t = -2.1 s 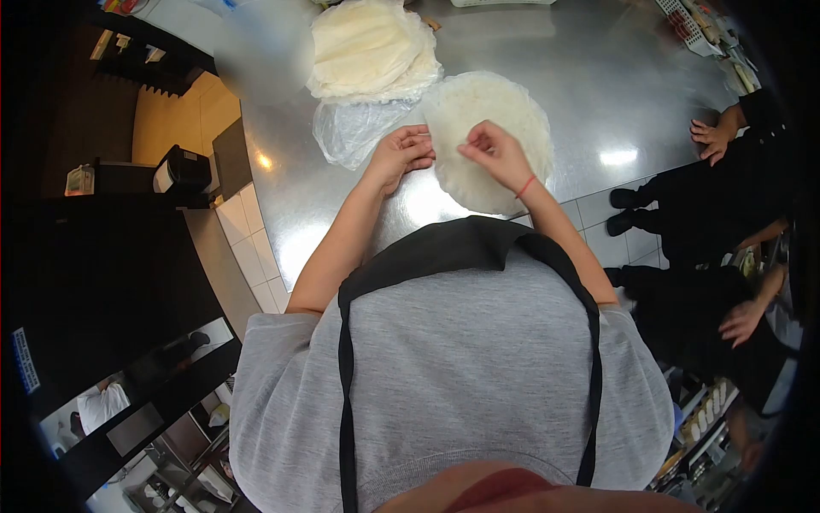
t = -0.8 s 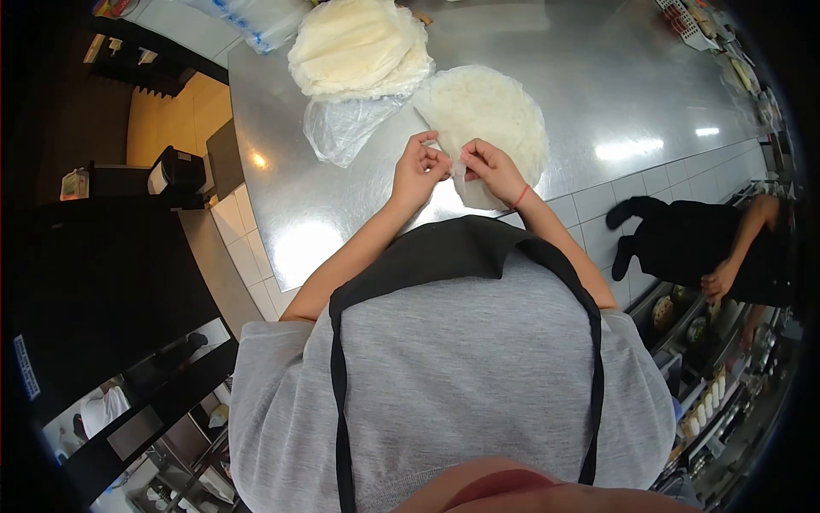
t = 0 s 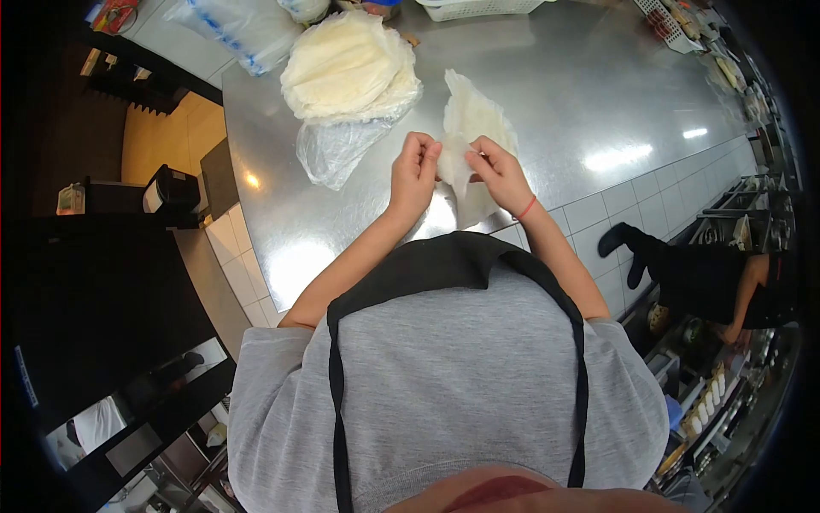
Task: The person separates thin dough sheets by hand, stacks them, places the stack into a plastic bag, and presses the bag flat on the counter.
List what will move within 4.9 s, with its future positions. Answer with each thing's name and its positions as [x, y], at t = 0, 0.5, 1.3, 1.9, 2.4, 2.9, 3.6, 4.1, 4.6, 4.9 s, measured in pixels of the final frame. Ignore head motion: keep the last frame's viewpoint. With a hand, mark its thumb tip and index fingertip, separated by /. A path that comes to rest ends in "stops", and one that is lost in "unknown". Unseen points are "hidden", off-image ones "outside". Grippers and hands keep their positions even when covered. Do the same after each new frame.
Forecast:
thin round dough sheet: [477, 139] [469, 149] [473, 161] [458, 153] [455, 144] [465, 155] [493, 182] [496, 165] [496, 144] [500, 149]
thin round dough sheet: [471, 139] [465, 149] [471, 161] [455, 153] [452, 144] [461, 154] [491, 181] [493, 163] [492, 143] [496, 148]
left hand: [440, 148]/[435, 151] [443, 141]/[438, 141] [475, 128]/[460, 116] [467, 104]/[451, 109] [456, 99]/[456, 109] [459, 92]/[443, 100] [506, 118]/[493, 116] [489, 103]/[483, 106] [465, 72]/[467, 91] [495, 70]/[485, 70]
right hand: [465, 158]/[468, 164] [471, 145]/[477, 155] [486, 107]/[480, 111] [487, 96]/[478, 103] [478, 89]/[476, 100] [489, 102]/[493, 108] [511, 99]/[508, 118] [508, 114]/[508, 124] [525, 84]/[522, 104] [535, 81]/[524, 94]

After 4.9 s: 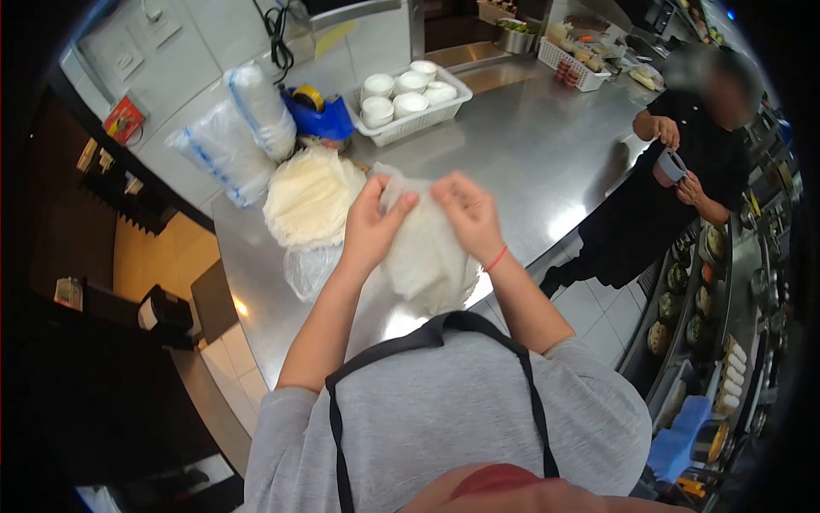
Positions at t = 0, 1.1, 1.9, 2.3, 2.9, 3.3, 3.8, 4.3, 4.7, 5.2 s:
thin round dough sheet: [425, 244] [414, 256] [406, 270] [400, 267] [399, 267] [397, 269] [402, 250] [404, 260] [413, 249] [415, 248]
thin round dough sheet: [423, 244] [410, 256] [403, 271] [397, 267] [397, 267] [395, 270] [400, 250] [401, 261] [410, 250] [410, 249]
left hand: [409, 190]/[405, 190] [396, 207]/[394, 205] [399, 224]/[392, 220] [387, 228]/[383, 219] [380, 225]/[376, 227] [395, 219]/[389, 223] [383, 208]/[379, 213] [391, 219]/[386, 226] [397, 216]/[395, 224] [389, 216]/[385, 232]
right hand: [436, 189]/[434, 199] [426, 214]/[434, 218] [412, 229]/[421, 230] [417, 227]/[422, 224] [411, 228]/[412, 230] [399, 228]/[406, 227] [414, 215]/[406, 222] [412, 207]/[419, 221] [414, 205]/[415, 218] [422, 202]/[424, 213]

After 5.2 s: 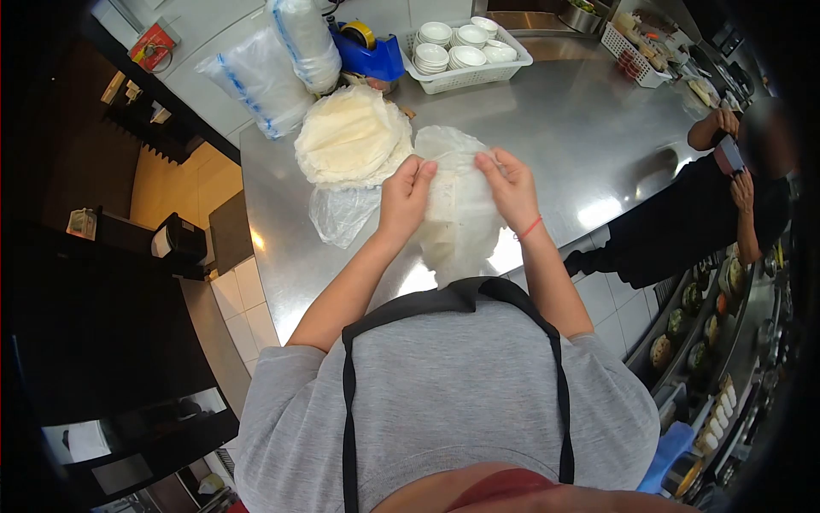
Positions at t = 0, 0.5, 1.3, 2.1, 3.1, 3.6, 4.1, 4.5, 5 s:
thin round dough sheet: [459, 205] [460, 209] [462, 216] [470, 213] [464, 215] [464, 209] [460, 207] [445, 217] [455, 217]
thin round dough sheet: [454, 205] [454, 209] [452, 219] [463, 216] [459, 217] [458, 209] [457, 207] [440, 217] [448, 217]
left hand: [436, 166]/[429, 183] [452, 169]/[436, 164] [445, 169]/[432, 168] [452, 168]/[446, 171] [457, 172]/[447, 163] [443, 172]/[438, 173] [442, 164]/[440, 166] [445, 158]/[443, 169] [432, 156]/[431, 161]
right hand: [476, 158]/[474, 170] [474, 160]/[462, 165] [475, 169]/[467, 172] [495, 156]/[486, 161] [480, 168]/[473, 184] [491, 177]/[494, 188] [482, 166]/[472, 172] [475, 167]/[470, 175] [467, 167]/[462, 179]

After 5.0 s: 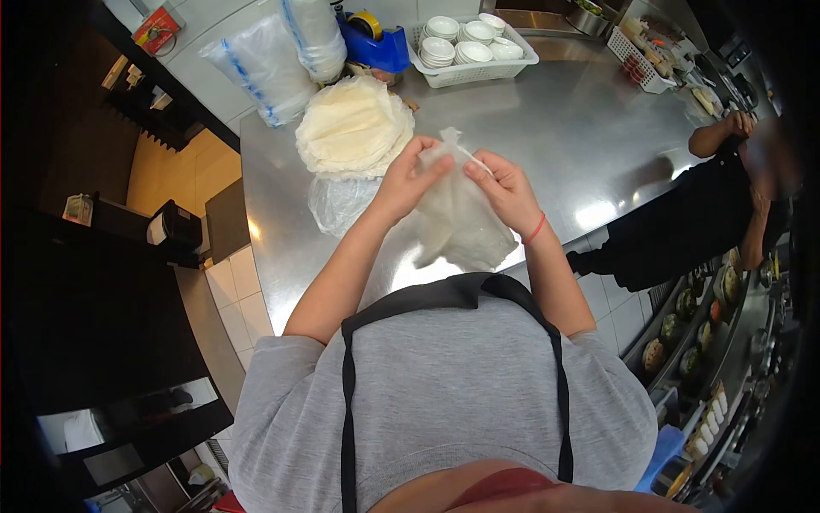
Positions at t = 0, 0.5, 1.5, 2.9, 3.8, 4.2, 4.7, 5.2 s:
thin round dough sheet: [459, 210] [454, 192] [520, 172] [376, 146] [348, 130] [350, 128] hidden hidden
thin round dough sheet: [451, 210] [431, 193] [403, 176] [262, 143] [248, 133] [336, 122] [349, 122] hidden
clear plastic bag: [341, 203] [341, 203] [341, 203] [341, 203] [341, 203] [341, 203] [341, 203] [355, 160]
left hand: [438, 148]/[436, 154] [427, 147]/[430, 156] [336, 138]/[349, 141] [224, 121]/[240, 113] [217, 114]/[225, 107] [381, 94]/[375, 94] [345, 147]/[327, 135] [325, 142]/[316, 142]
right hand: [473, 161]/[467, 172] [481, 144]/[474, 160] [602, 138]/[587, 148] [384, 107]/[382, 115] [377, 93]/[382, 95] [379, 91]/[383, 94] [379, 106]/[392, 88] [382, 115]/[401, 97]

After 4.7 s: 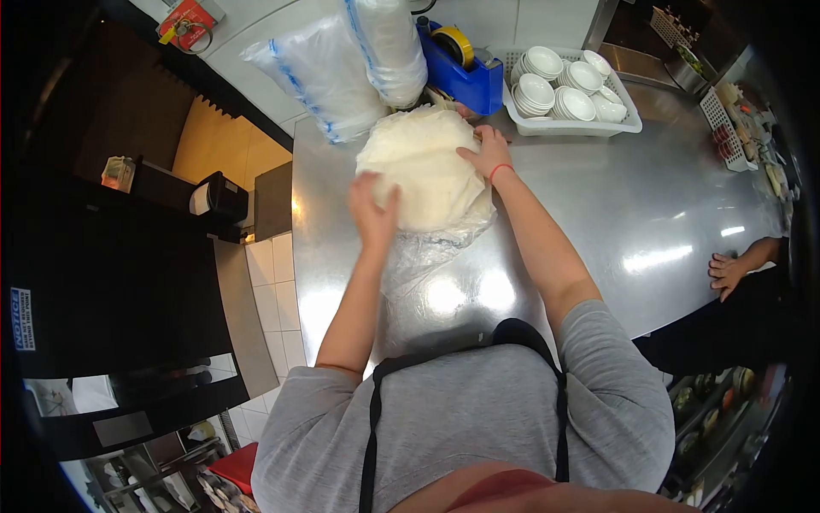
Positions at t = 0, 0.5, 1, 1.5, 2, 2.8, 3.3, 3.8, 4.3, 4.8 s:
stack of dough sheets: [423, 168] [423, 173] [416, 258] [419, 259] [424, 257] [420, 249] [421, 242] [423, 246] stops
clear plastic bag: [423, 253] [424, 263] [446, 355] [458, 366] [451, 365] [460, 363] [462, 364] [461, 356] [481, 369] [495, 370]
left hand: [413, 200]/[393, 181] [390, 185]/[379, 177] [385, 284]/[360, 270] [454, 299]/[449, 277] [425, 264]/[422, 265] [456, 276]/[444, 258] [454, 262]/[451, 250] [452, 276]/[459, 259] [478, 316]/[482, 279] [473, 308]/[477, 280]
right hand: [458, 150]/[476, 129] [461, 163]/[485, 142] [474, 261]/[485, 241] [479, 269]/[490, 262] [484, 264]/[490, 261] [489, 282]/[491, 266] [484, 308]/[487, 277] [492, 349]/[492, 336] [488, 341]/[482, 327] [495, 358]/[490, 344]

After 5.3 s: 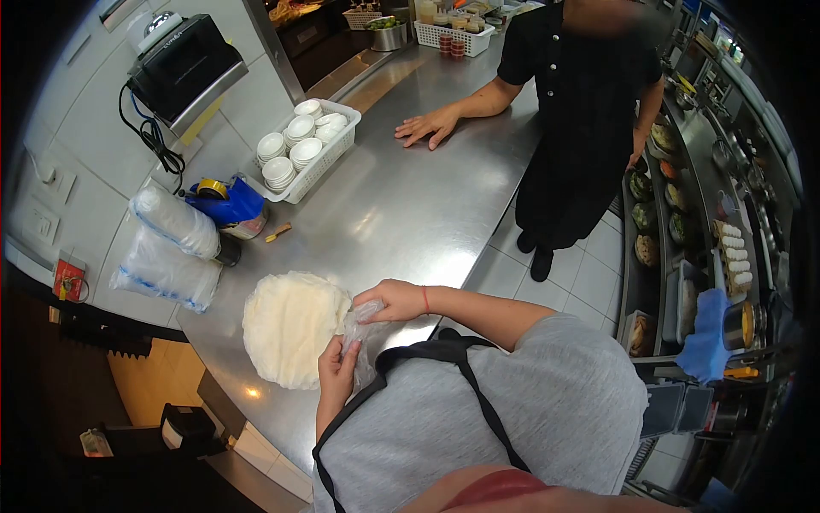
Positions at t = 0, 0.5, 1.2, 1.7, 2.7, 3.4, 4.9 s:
clear plastic bag: [363, 336] [365, 302] [339, 318] [355, 313] [362, 317] [344, 360] [369, 337]
left hand: [360, 344]/[359, 344] [304, 325]/[306, 326] [278, 315]/[260, 309] [374, 365]/[351, 339] [362, 356]/[349, 347] [324, 348]/[328, 332] [318, 344]/[316, 337]
right hand: [364, 324]/[360, 315] [391, 243]/[386, 234] [382, 226]/[380, 219] [369, 305]/[362, 273] [364, 273]/[360, 262] [373, 371]/[376, 362] [381, 300]/[375, 297]

